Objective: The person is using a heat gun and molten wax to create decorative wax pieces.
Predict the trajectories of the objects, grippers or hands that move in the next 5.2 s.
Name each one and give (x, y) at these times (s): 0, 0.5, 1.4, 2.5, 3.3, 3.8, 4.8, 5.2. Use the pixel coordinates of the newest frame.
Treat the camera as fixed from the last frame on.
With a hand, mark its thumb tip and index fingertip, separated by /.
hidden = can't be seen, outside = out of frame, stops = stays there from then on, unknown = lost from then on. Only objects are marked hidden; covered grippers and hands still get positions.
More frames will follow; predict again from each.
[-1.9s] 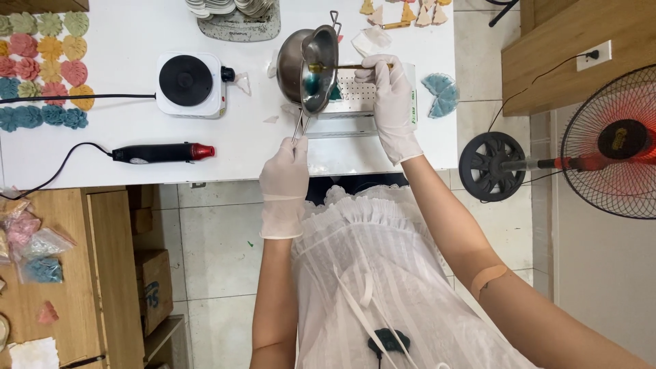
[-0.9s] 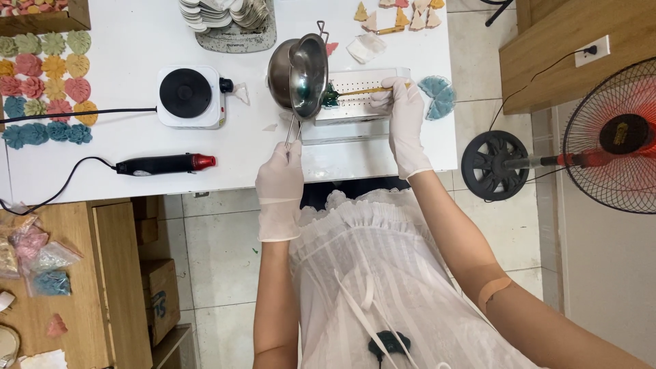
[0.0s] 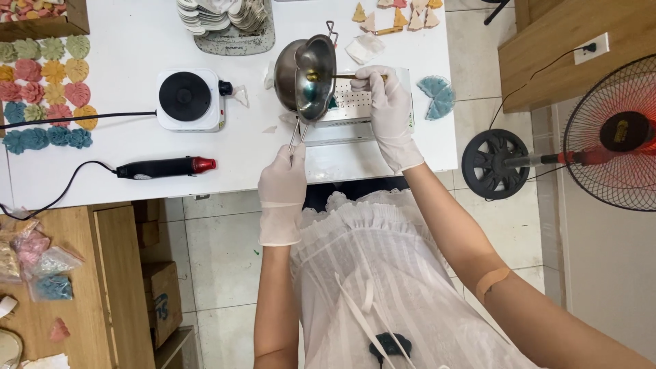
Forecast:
steel melting pot with wire handle: (305, 77) (308, 75) (297, 73) (309, 77) (295, 73) (301, 72) (293, 72) (293, 74)
small gold spoon: (344, 76) (344, 94) (354, 96) (349, 93) (354, 94) (350, 74) (365, 91) (356, 99)
right hand: (375, 73)/(362, 75) (377, 83)/(365, 88) (383, 101)/(374, 101) (374, 83)/(366, 87) (383, 100)/(374, 100) (384, 73)/(372, 74) (404, 85)/(390, 88) (380, 110)/(372, 108)

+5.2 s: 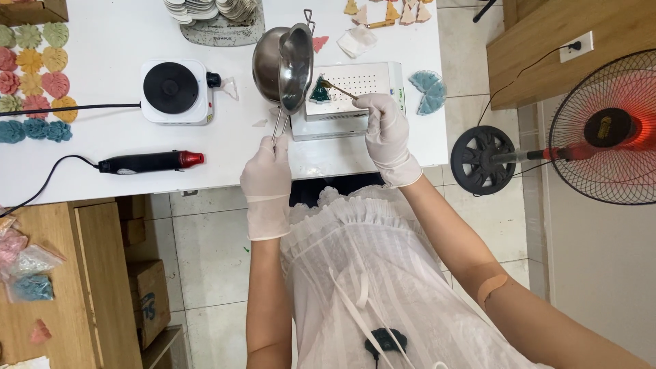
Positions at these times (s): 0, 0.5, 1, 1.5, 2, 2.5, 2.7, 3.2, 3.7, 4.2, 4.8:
steel melting pot with wire handle: (283, 68) (284, 66) (296, 64) (292, 65) (280, 68) (277, 67) (277, 67) (275, 71) (223, 110) (170, 90) (170, 87)
small gold spoon: (347, 93) (341, 96) (333, 65) (331, 101) (353, 88) (341, 98) (342, 97) (345, 84) (188, 93) stops
left hand: (283, 138)/(278, 145) (283, 139)/(279, 144) (290, 142)/(285, 147) (290, 142)/(285, 146) (281, 140)/(277, 146) (279, 140)/(277, 145) (279, 139)/(277, 146) (278, 139)/(277, 148) (236, 166)/(252, 178) (181, 139)/(207, 148) (182, 140)/(200, 144)
right hand: (372, 104)/(364, 102) (361, 108)/(355, 103) (365, 70)/(354, 68) (353, 93)/(343, 96) (385, 92)/(373, 91) (361, 116)/(351, 109) (357, 113)/(350, 106) (373, 93)/(364, 89) (283, 152)/(280, 119) (372, 164)/(372, 141) (334, 123)/(346, 64)

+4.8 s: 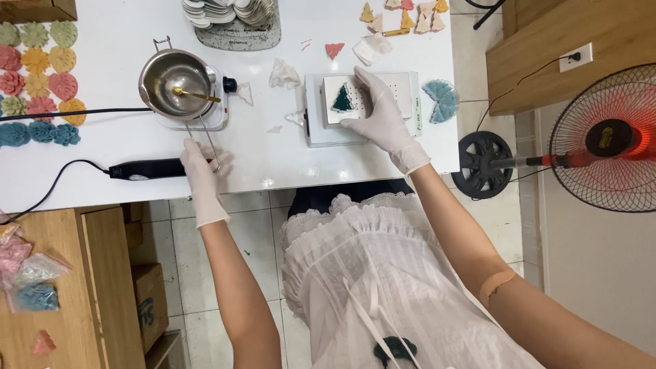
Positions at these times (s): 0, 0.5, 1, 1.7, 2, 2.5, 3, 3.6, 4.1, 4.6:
tree-shaped mold with dark green wax: (342, 99) (348, 94) (397, 102) (448, 114) (439, 101) (422, 101) (410, 110) (397, 110) (397, 110) (406, 105)
left hand: (187, 140)/(205, 144) (183, 203)/(183, 198) (197, 180)/(191, 172) (230, 164)/(223, 159) (240, 162)/(233, 157) (249, 158)/(240, 152) (260, 153)/(250, 149) (430, 105)/(423, 75) (396, 101)/(396, 96) (400, 93)/(401, 93)
right hand: (343, 125)/(357, 67) (336, 115)/(346, 61) (382, 119)/(401, 70) (436, 126)/(466, 90) (428, 111)/(455, 76) (418, 104)/(440, 74) (411, 107)/(435, 79) (426, 120)/(461, 100) (428, 115)/(454, 99) (428, 114)/(452, 99)

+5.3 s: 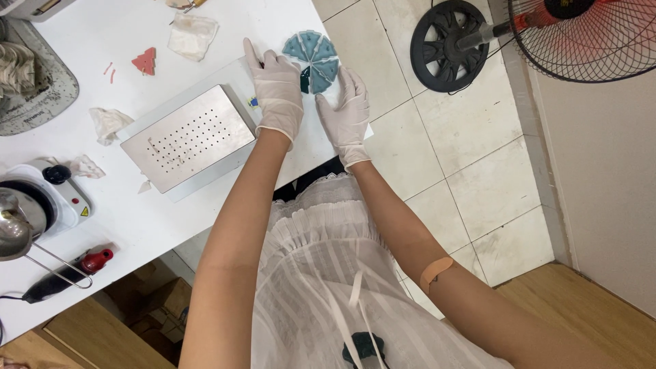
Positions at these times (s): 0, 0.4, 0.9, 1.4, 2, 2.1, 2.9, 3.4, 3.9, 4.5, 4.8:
left hand: (282, 78)/(285, 73) (284, 83)/(284, 77) (281, 85)/(282, 77) (284, 84)/(285, 76) (278, 87)/(279, 64) (279, 98)/(275, 71) (139, 271)/(85, 271) (92, 282)/outside (71, 300)/outside (98, 211)/outside (68, 211)/outside
right hand: (318, 98)/(342, 67) (317, 98)/(340, 67) (317, 97)/(341, 67) (317, 98)/(340, 66) (318, 100)/(343, 67) (320, 100)/(344, 69) (367, 116)/(393, 95) (383, 90)/(409, 64) (388, 68)/(426, 41) (390, 5)/outside outside

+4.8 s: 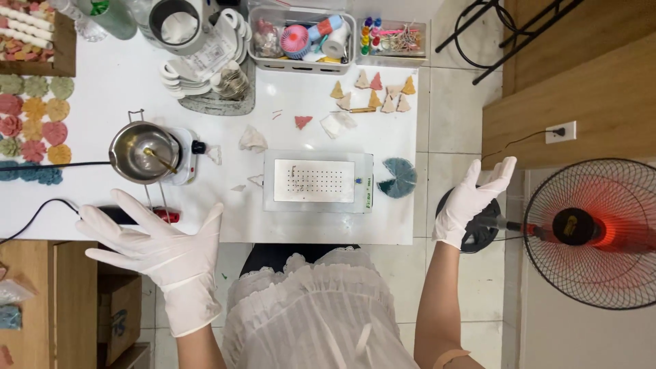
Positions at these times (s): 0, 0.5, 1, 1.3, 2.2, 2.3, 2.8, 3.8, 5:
steel melting pot with wire handle: (144, 153) (144, 153) (144, 153) (144, 153) (144, 153) (144, 153) (144, 153) (144, 153) (144, 202)
left hand: (223, 205)/(106, 194) (112, 242)/outside (29, 363)/outside outside outside outside outside outside (176, 247)/(196, 239)
right hand: (472, 165)/(512, 158) (454, 142)/(494, 132) (294, 89)/(317, 64) (133, 129)/(127, 95) (15, 237)/(7, 230) (2, 242)/outside outside (66, 225)/(59, 218) (233, 231)/(230, 219)

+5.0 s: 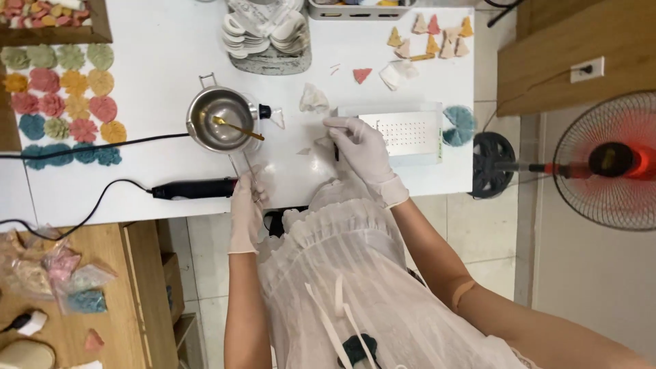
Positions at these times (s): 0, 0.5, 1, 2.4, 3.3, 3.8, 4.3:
small zip bag of blue wax bits: (85, 300) (85, 300) (85, 300) (85, 300) (58, 304) (197, 291) (358, 236)
left hand: (245, 172)/(259, 166) (218, 198)/(222, 194) (163, 267)/(168, 261) (125, 287)/(88, 317) (62, 296)/(78, 269) (190, 261)/(224, 259) (353, 243)/(363, 212)
right hand: (332, 133)/(327, 123) (313, 136)/(306, 127) (277, 173)/(274, 163) (145, 272)/(137, 266) (160, 250)/(156, 247) (236, 235)/(228, 225) (389, 217)/(386, 217)

